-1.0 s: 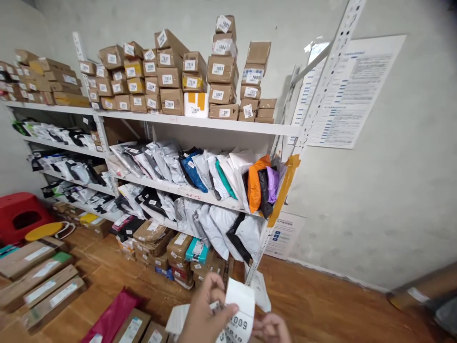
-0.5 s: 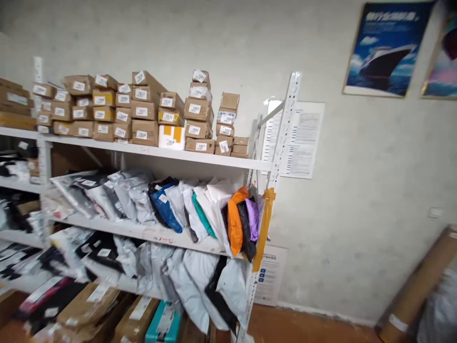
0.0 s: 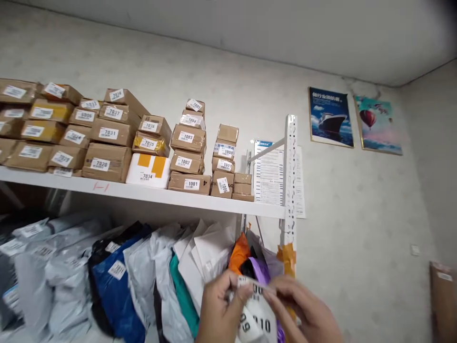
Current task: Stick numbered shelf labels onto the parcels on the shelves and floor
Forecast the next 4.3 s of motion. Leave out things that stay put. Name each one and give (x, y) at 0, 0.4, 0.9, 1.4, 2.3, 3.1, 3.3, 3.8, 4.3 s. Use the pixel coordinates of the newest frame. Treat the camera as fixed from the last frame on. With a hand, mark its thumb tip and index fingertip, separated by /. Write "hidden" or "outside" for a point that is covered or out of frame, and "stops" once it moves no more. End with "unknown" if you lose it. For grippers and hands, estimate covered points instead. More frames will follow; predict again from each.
long strip of numbered labels: (255, 314) (223, 210) (207, 204) (205, 203) (215, 228) (236, 248) (233, 250) (248, 257) (247, 255)
white label 1009: (251, 288) (216, 180) (228, 132) stops
white label 1010: (261, 324) (221, 193) (209, 194) (205, 195) (219, 215) (251, 191) (250, 188) (258, 189) (256, 188)
white label 1011: hidden (223, 209) (208, 207) (204, 206) (215, 227) (239, 233) hidden hidden hidden
white label 1012: hidden (227, 223) hidden hidden (211, 239) (237, 249) (241, 251) (251, 258) (248, 254)
white label 1002: hidden (229, 234) hidden hidden hidden (234, 263) (238, 266) (248, 274) (246, 267)
left hand: (248, 280)/(240, 302) (220, 184)/(218, 192) (207, 191)/(201, 201) (203, 191)/(197, 202) (216, 212)/(215, 224) (234, 208)/(233, 201) (237, 212)/(233, 198) (244, 208)/(238, 196) (242, 206)/(238, 198)

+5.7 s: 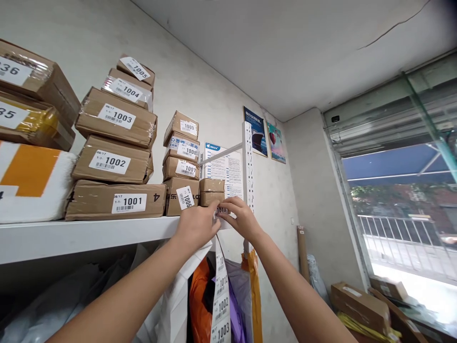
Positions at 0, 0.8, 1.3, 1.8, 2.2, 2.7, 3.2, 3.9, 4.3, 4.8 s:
long strip of numbered labels: (221, 286) (219, 293) (223, 298) (217, 300) (211, 312) (229, 337) outside (215, 325) (237, 298) (211, 284)
white label 1010: (223, 210) (218, 210) (217, 211) (214, 211) (212, 212) (208, 214) stops
white label 1011: hidden hidden (222, 268) (223, 288) (225, 311) outside (223, 313) (217, 273) (235, 200) (228, 193)
white label 1012: (221, 283) (219, 289) (224, 293) (217, 285) (212, 300) outside (223, 342) (219, 303) hidden hidden
white label 1002: (222, 306) (220, 311) (224, 321) (217, 309) (210, 326) outside outside (218, 335) (233, 250) hidden
white label 1003: (222, 331) (220, 338) outside (219, 335) outside hidden hidden outside (237, 282) hidden
white label 1004: hidden hidden hidden outside outside hidden hidden hidden (239, 324) hidden
left hand: (215, 217)/(214, 203) (207, 211)/(211, 209) (212, 211)/(210, 203) (212, 214)/(208, 208) (209, 221)/(208, 210) (210, 260)/(211, 261) (222, 300)/(215, 263) (218, 252)/(206, 277) (203, 217)/(201, 220) (209, 213)/(203, 205)
right hand: (219, 213)/(216, 207) (222, 214)/(219, 205) (222, 214)/(219, 207) (219, 213)/(216, 207) (224, 217)/(224, 206) (229, 313)/(233, 283) (228, 303)/(229, 299) (220, 266)/(225, 262) (238, 200)/(240, 202) (232, 189)/(233, 189)

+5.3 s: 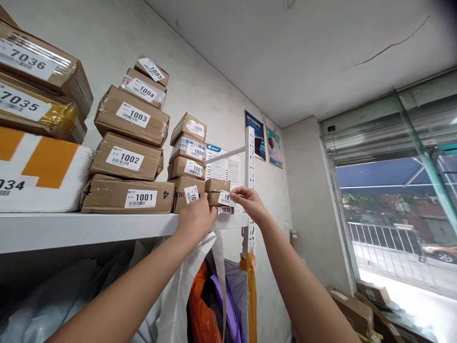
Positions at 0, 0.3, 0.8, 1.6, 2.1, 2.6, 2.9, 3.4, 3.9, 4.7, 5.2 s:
long strip of numbered labels: (216, 272) (215, 270) (219, 267) (218, 266) (232, 295) (225, 306) (226, 293) (219, 268) (218, 268) (221, 269) hidden
white label 1012: hidden hidden hidden hidden hidden (225, 273) (225, 246) (225, 186) (222, 185) (224, 183) (241, 185)
small flat cardboard box: (218, 185) (218, 185) (218, 185) (218, 185) (218, 185) (218, 185) (218, 185) (218, 185) (218, 184) (217, 184) (233, 182)
white label 1002: hidden hidden hidden hidden hidden (224, 301) (228, 270) (220, 207) (222, 201) (223, 207) hidden
white label 1003: hidden hidden hidden hidden hidden (224, 332) (227, 293) (219, 225) (221, 216) (222, 222) hidden
white label 1004: hidden hidden hidden hidden hidden hidden (225, 317) (220, 245) (220, 232) (221, 239) hidden
white label 1005: hidden hidden hidden hidden hidden hidden (223, 340) (220, 267) (219, 250) (222, 257) hidden
left hand: (212, 206)/(207, 198) (214, 207)/(209, 207) (218, 203)/(212, 207) (218, 199)/(210, 209) (218, 241)/(215, 242) (229, 265)/(230, 277) (229, 239)/(210, 258) (217, 213)/(203, 224) (222, 205)/(210, 213) (220, 213)/(202, 220) unknown
right hand: (230, 194)/(232, 195) (223, 196)/(226, 197) (224, 197)/(231, 194) (229, 209)/(236, 196) (236, 262)/(232, 249) (230, 266)/(230, 258) (231, 239)/(231, 240) (231, 180)/(231, 181) (222, 182)/(224, 181) (213, 185)/(225, 176) (230, 192)/(249, 175)

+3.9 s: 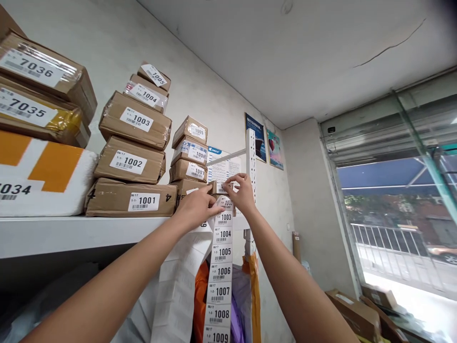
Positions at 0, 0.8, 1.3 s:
white label 1012: (224, 187) (226, 185) (243, 187)
small flat cardboard box: (220, 187) (220, 186) (235, 184)
left hand: (224, 208)/(212, 215) (222, 215)/(204, 223) unknown
right hand: (224, 185)/(225, 183) (215, 188)/(227, 178) (233, 195)/(250, 177)

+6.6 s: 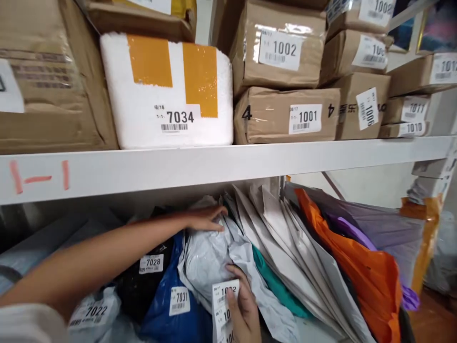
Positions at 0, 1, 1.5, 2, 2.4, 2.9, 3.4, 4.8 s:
long strip of numbered labels: (224, 313) (221, 268) (223, 287) (226, 292) (227, 295) (226, 297) (253, 325) (265, 329)
white label 1002: (226, 292) (223, 243) hidden hidden hidden hidden hidden hidden
white label 1003: (224, 316) (223, 281) (223, 269) (229, 269) (233, 270) (231, 267) hidden (233, 265)
white label 1004: hidden hidden (226, 292) (227, 291) (228, 291) (225, 288) (254, 312) (255, 261)
white label 1005: hidden hidden hidden hidden (229, 305) (229, 311) (269, 339) (264, 304)
large pale grey mailer bag: (204, 262) (197, 224) (197, 263) (204, 229) (199, 255) stops
narrow pale grey mailer bag: (253, 276) (253, 276) (254, 275) (245, 273) (242, 287) stops
teal mailer bag: (275, 281) (275, 281) (275, 281) (275, 281) (275, 281) (275, 281) (270, 270) (283, 283)
left hand: (221, 229)/(225, 219) (224, 240)/(222, 242) (226, 244)/(245, 236) (223, 283)/(218, 282) (232, 268)/(229, 265) (224, 257)/(229, 257) (247, 270)/(238, 271) (251, 238)/(258, 235)

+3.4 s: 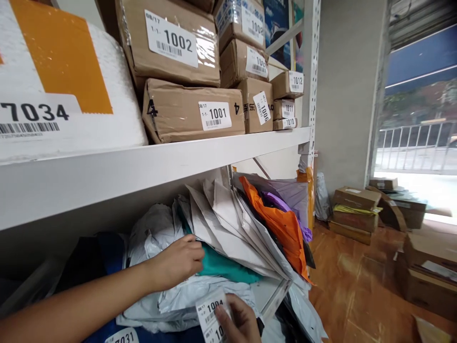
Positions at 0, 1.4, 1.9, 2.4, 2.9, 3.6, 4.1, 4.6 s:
long strip of numbered labels: (213, 322) (227, 317) (262, 334) outside (200, 303) (205, 310) (210, 296) (238, 283)
white label 1004: (212, 309) (209, 257) stops
white label 1005: (217, 333) (218, 297) (244, 288) (282, 275) (187, 254) (196, 247) (202, 242) (202, 242)
teal mailer bag: (218, 263) (227, 271) stops
grey mailer bag: hidden (190, 210) (187, 212) (191, 231) (179, 219) (183, 219) (196, 239) (196, 239)
flat white padded mailer: (221, 238) (221, 238) (221, 238) (221, 238) (221, 238) (221, 238) (238, 239) (241, 221)
left hand: (203, 270)/(195, 275) (205, 236)/(212, 231) (204, 228)/(202, 233) (199, 243)/(196, 259) (203, 243)/(197, 251) (198, 250)/(206, 235) (216, 235)/(226, 234) (236, 220)/(240, 226)
right hand: (217, 310)/(214, 309) (227, 300)/(229, 317) unknown

